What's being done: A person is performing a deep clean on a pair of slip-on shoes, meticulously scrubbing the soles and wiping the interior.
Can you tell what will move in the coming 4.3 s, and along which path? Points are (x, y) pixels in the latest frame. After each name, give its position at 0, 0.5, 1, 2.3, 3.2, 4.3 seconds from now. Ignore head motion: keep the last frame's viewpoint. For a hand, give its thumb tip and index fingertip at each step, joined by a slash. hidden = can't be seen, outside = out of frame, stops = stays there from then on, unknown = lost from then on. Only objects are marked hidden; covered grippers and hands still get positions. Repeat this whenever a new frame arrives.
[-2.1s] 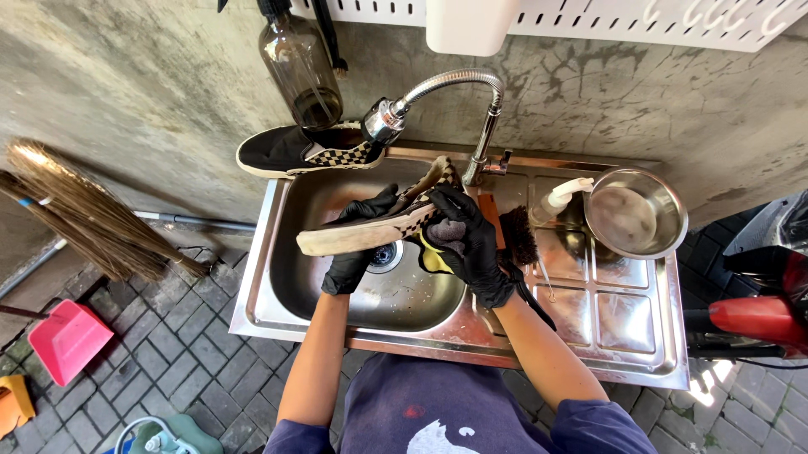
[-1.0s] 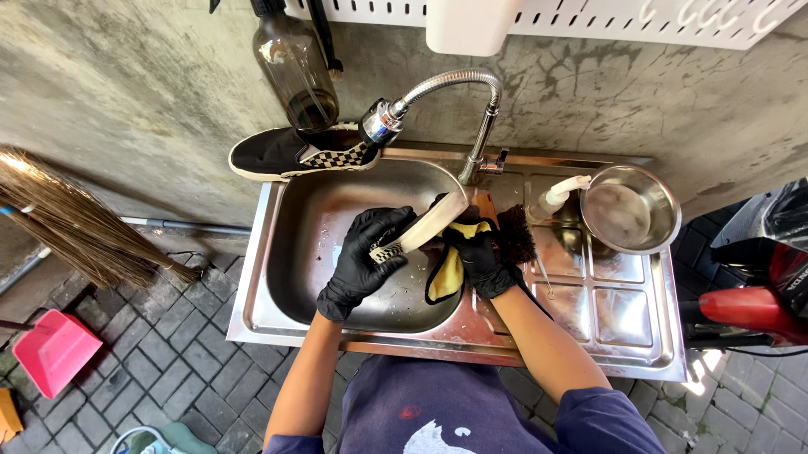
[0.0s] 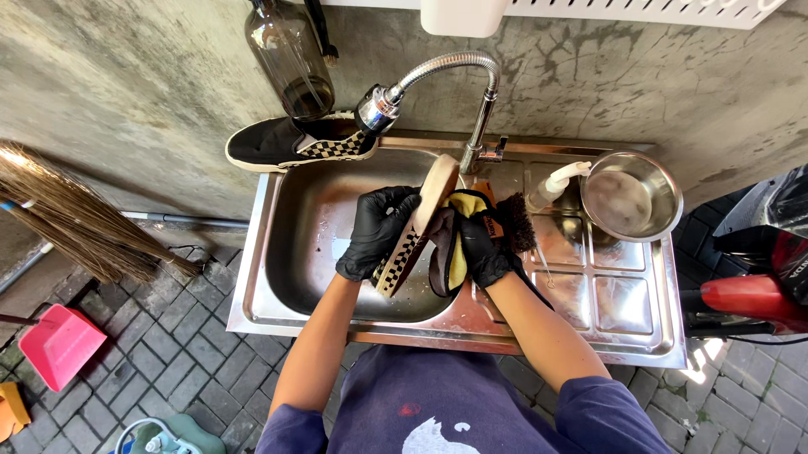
black checkered slip-on shoe: (415, 228) (413, 234) (415, 231) (414, 239) (427, 239) (432, 202)
yellow and gray microfiber cloth: (452, 245) (451, 247) (450, 248) (452, 247) (461, 253) (476, 197)
left hand: (423, 196)/(423, 188) (431, 219)/(427, 188) (422, 202)/(422, 190) (408, 188)/(422, 198) (439, 221)/(430, 231) (439, 151)/(438, 184)
right hand: (454, 214)/(439, 198) (455, 209)/(437, 199) (452, 210)/(436, 200) (438, 215)/(439, 205) (451, 218)/(455, 207) (461, 175)/(448, 178)

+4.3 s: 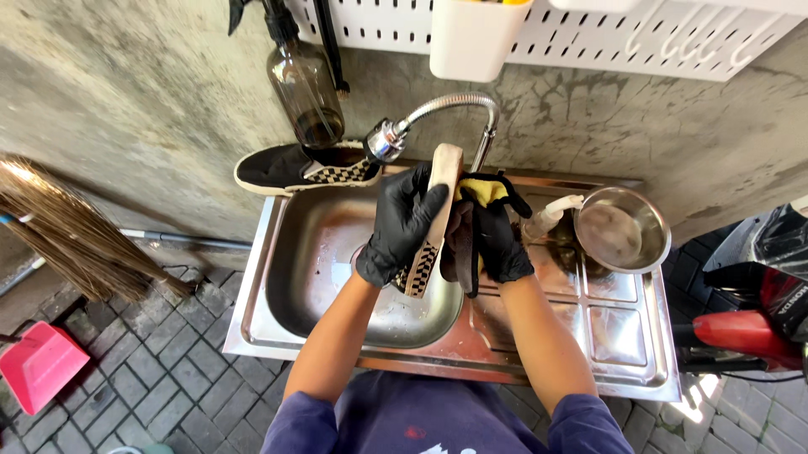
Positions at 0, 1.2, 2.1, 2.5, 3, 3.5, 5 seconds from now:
black checkered slip-on shoe: (431, 223) (430, 217) (420, 214) (426, 204) (430, 232) (415, 234) (411, 265)
yellow and gray microfiber cloth: (472, 221) (470, 214) (462, 216) (484, 218) (493, 240) (490, 229) (454, 208)
left hand: (439, 174)/(438, 204) (433, 169)/(436, 195) (403, 165)/(411, 203) (433, 212)/(424, 191) (434, 242)/(443, 234) (416, 245)/(410, 220) (389, 223)/(396, 200)
right hand: (459, 199)/(446, 202) (454, 192)/(448, 178) (443, 188)/(448, 176) (488, 186)/(495, 170) (462, 212)/(478, 198) (507, 183)/(521, 191) (483, 221)/(494, 218)

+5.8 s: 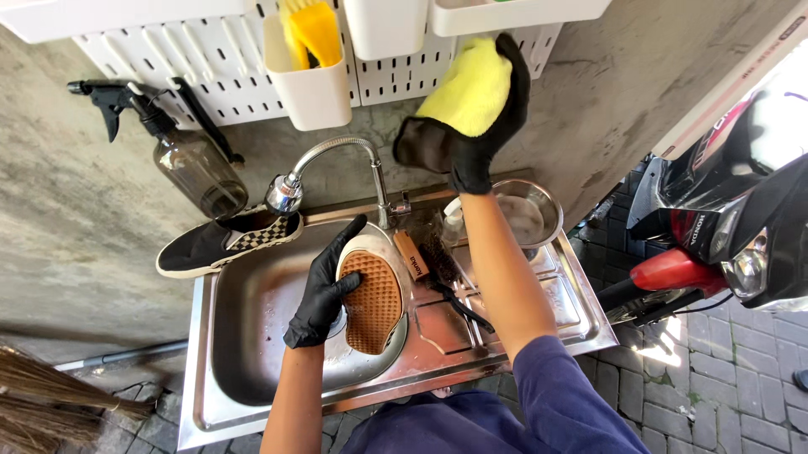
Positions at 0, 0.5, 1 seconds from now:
yellow and gray microfiber cloth: (460, 103) (434, 111) (438, 130)
left hand: (360, 276)/(357, 222) (361, 275)/(355, 225) (344, 278)/(335, 229)
right hand: (501, 76)/(501, 47) (422, 100)/(431, 87) (455, 114)/(454, 88)

